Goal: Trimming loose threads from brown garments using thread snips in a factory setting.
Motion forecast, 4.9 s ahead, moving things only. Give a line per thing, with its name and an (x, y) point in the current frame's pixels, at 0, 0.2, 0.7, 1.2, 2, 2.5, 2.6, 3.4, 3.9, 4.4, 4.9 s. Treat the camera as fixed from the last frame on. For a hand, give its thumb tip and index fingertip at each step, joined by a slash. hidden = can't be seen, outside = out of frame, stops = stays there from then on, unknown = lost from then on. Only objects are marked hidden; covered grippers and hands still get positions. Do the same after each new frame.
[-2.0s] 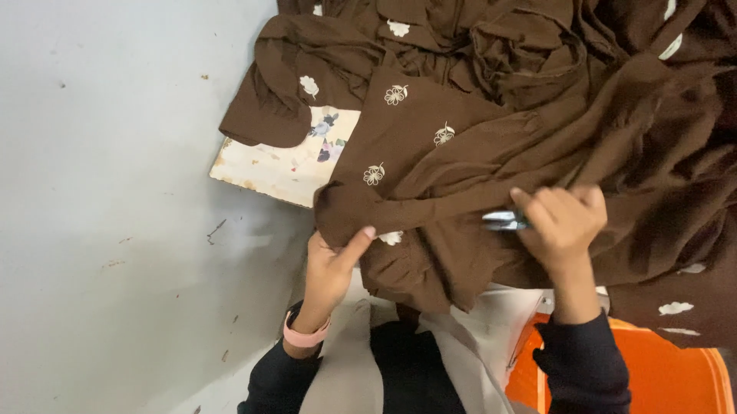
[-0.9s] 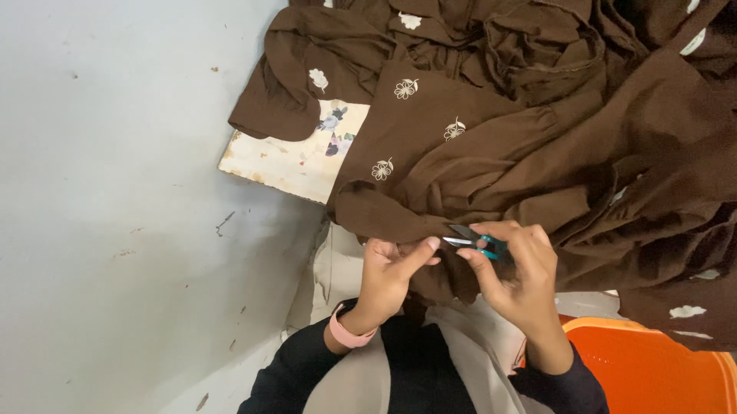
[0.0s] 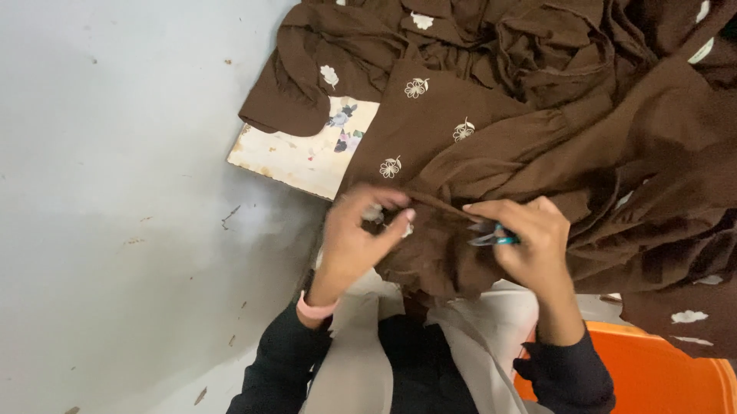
teal thread snips: (495, 236) (531, 223) (600, 209) (622, 197) (619, 188) (618, 185) (613, 188) (609, 217) (603, 240) (573, 241) (560, 212)
brown garment with white flowers: (536, 195) (545, 190) (554, 203) (542, 206) (564, 88) (531, 173) (534, 174) (534, 173) (534, 173) (548, 173) (552, 172)
left hand: (408, 214)/(404, 196) (430, 211)/(405, 126) (465, 204)/(475, 186) (458, 208)/(464, 175) (80, 86)/outside (339, 142)/(331, 148) (343, 145)/(346, 114) (378, 214)/(383, 219) (485, 228)/(494, 209) (555, 185)/(545, 180) (554, 184)/(546, 180)
right hand: (493, 230)/(470, 214) (499, 218)/(493, 208) (551, 190)/(555, 157) (551, 216)/(570, 131) outside (588, 167)/(598, 176) (591, 167)/(605, 183) (591, 196)/(637, 177) (577, 228)/(615, 222) (550, 234)/(587, 236) (557, 206)/(579, 215)

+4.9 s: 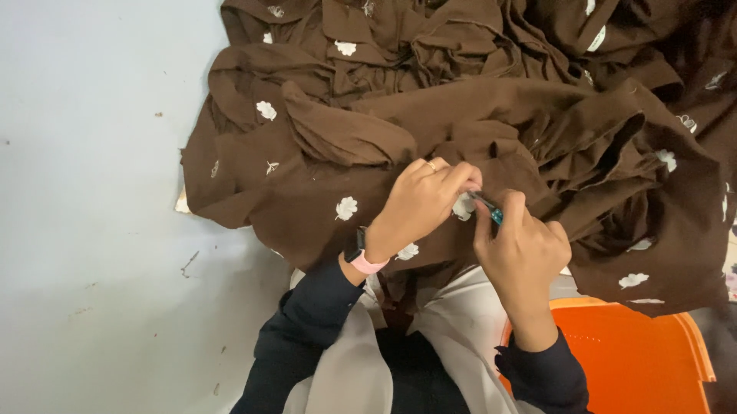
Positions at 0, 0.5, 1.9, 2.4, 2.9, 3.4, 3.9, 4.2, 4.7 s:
teal thread snips: (489, 208) (468, 247) hidden hidden (625, 132) (444, 174) (472, 204) (468, 242) (587, 324)
brown garment with white flowers: (478, 173) (473, 179) (445, 195) (471, 159) (486, 192) (477, 201) (497, 193) (499, 185) (516, 190)
left hand: (476, 185)/(469, 182) (248, 312)/(246, 325) (254, 247)/(280, 247) (198, 141)/(199, 141) (269, 180)/(282, 188) (289, 193)/(280, 160) (422, 237)/(396, 207) (423, 240)/(396, 207) (418, 227)/(402, 196)
right hand: (486, 203)/(506, 209) (467, 245)/(469, 223) (551, 220)/(551, 213) unknown

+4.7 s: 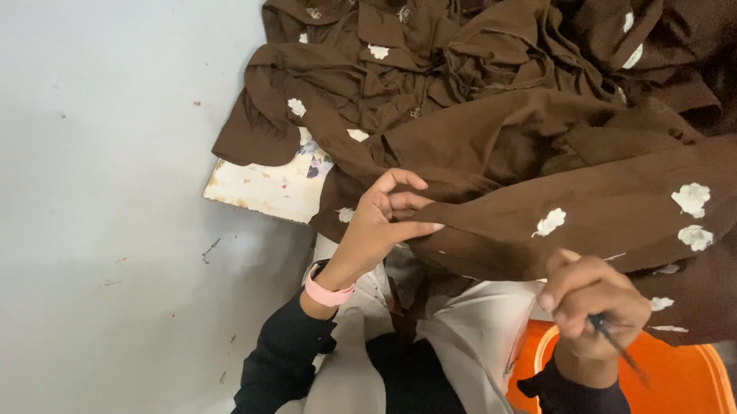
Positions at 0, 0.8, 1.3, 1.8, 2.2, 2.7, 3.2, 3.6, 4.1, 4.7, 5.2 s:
teal thread snips: (608, 334) (553, 222) (579, 249) (456, 229) (472, 228) (476, 234) (474, 241) (477, 244) (482, 250) (579, 203) (678, 171)
brown garment with white flowers: (541, 195) (528, 191) (517, 188) (537, 183) (539, 183) (540, 184) (537, 184) (534, 187) (537, 189) (535, 199) (539, 215)
left hand: (439, 224)/(425, 193) (407, 218)/(398, 196) (351, 171)/(337, 184) (428, 234)/(430, 215) (436, 231)/(436, 217) (436, 228)/(435, 216) (432, 221)/(435, 220) (420, 215)/(432, 220) (425, 217)/(424, 233) (440, 249)/(420, 243) (371, 256)/(334, 248)
right hand: (555, 307)/(551, 318) (550, 200)/(542, 191) (558, 225)/(551, 227) (454, 226)/(462, 214) (463, 230)/(473, 221) (465, 234)/(473, 228) (460, 241)/(467, 233) (463, 246)/(472, 236) (466, 252)/(472, 240) (540, 182)/(537, 187) (637, 137)/(636, 152)

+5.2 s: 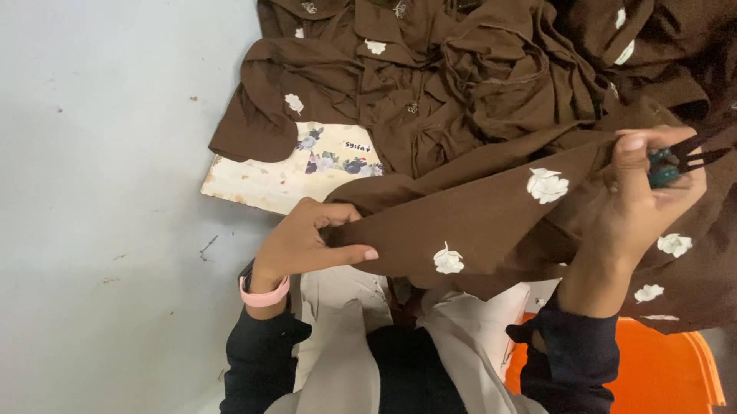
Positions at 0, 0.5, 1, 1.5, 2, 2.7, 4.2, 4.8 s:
teal thread snips: (674, 163) (655, 180) (561, 195) (510, 204) (556, 215) (483, 206) (608, 204) (599, 254)
brown garment with white flowers: (541, 207) (557, 206) (584, 198) (581, 191) (578, 190) (568, 187) (567, 208) (571, 206)
left hand: (375, 250)/(338, 243) (476, 223)/(463, 166) (496, 211)/(449, 207) (497, 215)/(452, 214) (486, 228)/(484, 206) (470, 220)/(430, 218) (482, 237)/(473, 211) (483, 232)/(446, 223)
right hand: (635, 131)/(633, 146) (610, 155)/(609, 178) (533, 192)/(567, 176) (518, 208)/(528, 198) (555, 212)/(534, 205) (485, 207)/(491, 195) (583, 174)/(583, 182) (566, 221)/(548, 223)

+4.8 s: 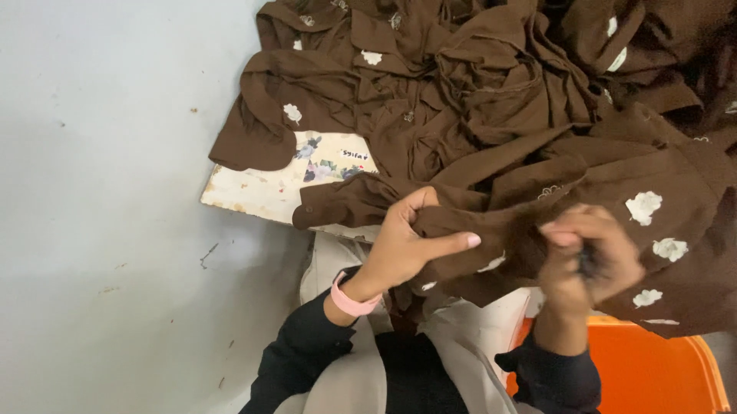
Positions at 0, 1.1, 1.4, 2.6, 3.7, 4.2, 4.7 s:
teal thread snips: (588, 260) (483, 227) (483, 228) hidden (422, 245) (430, 250) (437, 252)
brown garment with white flowers: (558, 213) (557, 217) (558, 219) (551, 169) (500, 187) (501, 187) (505, 184)
left hand: (474, 239)/(438, 230) (470, 243)/(426, 239) (467, 242)/(427, 239) (367, 60)/(359, 66) (393, 249)/(397, 215) (397, 247)/(402, 213) (387, 243)/(413, 222)
right hand: (555, 228)/(539, 229) (515, 227)/(498, 226) (510, 226)/(497, 224) (690, 120)/(703, 105) (402, 244)/(421, 245) (412, 249)/(432, 249) (413, 245)/(432, 251)

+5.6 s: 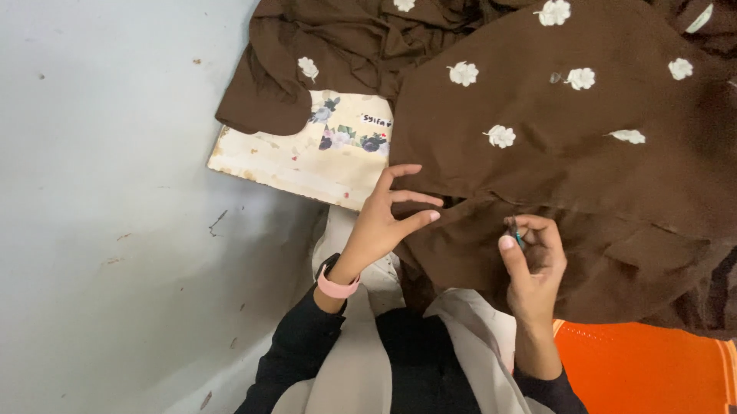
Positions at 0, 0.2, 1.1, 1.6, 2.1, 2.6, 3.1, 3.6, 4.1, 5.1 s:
teal thread snips: (517, 236) (506, 244) (513, 238) (501, 232) (514, 291) (564, 266) (544, 246) (515, 229) (608, 281) (636, 254)
left hand: (436, 220)/(416, 170) (444, 223)/(425, 173) (474, 209)/(446, 173) (473, 221)/(446, 172) (391, 164)/(361, 133) (480, 224)/(464, 212) (470, 222)/(460, 215) (472, 252)/(470, 253) (560, 227)/(548, 204) (304, 209)/(273, 185)
right hand: (505, 236)/(517, 219) (476, 240)/(498, 216) (493, 233)/(511, 215) (489, 227)/(501, 226) (503, 260)/(514, 257) (539, 258)/(577, 250) (527, 237)/(550, 234) (514, 226)/(521, 222) (593, 260)/(626, 260) (618, 240)/(631, 239)

